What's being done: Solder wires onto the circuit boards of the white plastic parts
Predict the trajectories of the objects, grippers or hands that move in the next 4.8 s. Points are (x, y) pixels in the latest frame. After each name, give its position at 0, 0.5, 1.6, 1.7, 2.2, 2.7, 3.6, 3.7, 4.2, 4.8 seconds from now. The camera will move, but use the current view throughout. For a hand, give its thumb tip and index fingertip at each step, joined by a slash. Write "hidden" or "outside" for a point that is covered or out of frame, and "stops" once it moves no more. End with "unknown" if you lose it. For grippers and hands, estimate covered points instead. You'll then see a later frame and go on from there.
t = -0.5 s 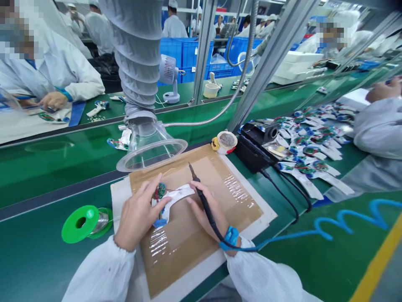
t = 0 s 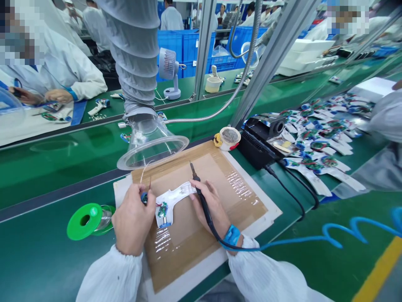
black soldering iron: (206, 206) (230, 203) (225, 206) (225, 206) (224, 205) (224, 206) (211, 201) (209, 202) stops
white plastic part with circuit board: (170, 200) (173, 199) (173, 199) (173, 199) (173, 199) (173, 199) (172, 200) (172, 200) (174, 206) (176, 210)
small round blue circuit board with wires: (144, 198) (153, 193) (153, 193) (153, 193) (153, 193) (153, 193) (154, 191) (155, 190) (160, 196) (164, 201)
left hand: (151, 190)/(146, 188) (153, 217)/(152, 213) (157, 215)/(155, 213) (157, 215)/(156, 213) (158, 210)/(157, 208) (160, 209)/(160, 210) (162, 184)/(160, 188) (163, 184)/(159, 187) (169, 190)/(167, 195) (174, 194)/(172, 199)
right hand: (195, 194)/(190, 182) (213, 195)/(211, 185) (208, 199)/(204, 196) (208, 199)/(204, 196) (207, 197)/(204, 194) (205, 198)/(202, 194) (193, 189)/(191, 184) (190, 188)/(188, 183) (187, 189)/(188, 180) (186, 189)/(186, 177)

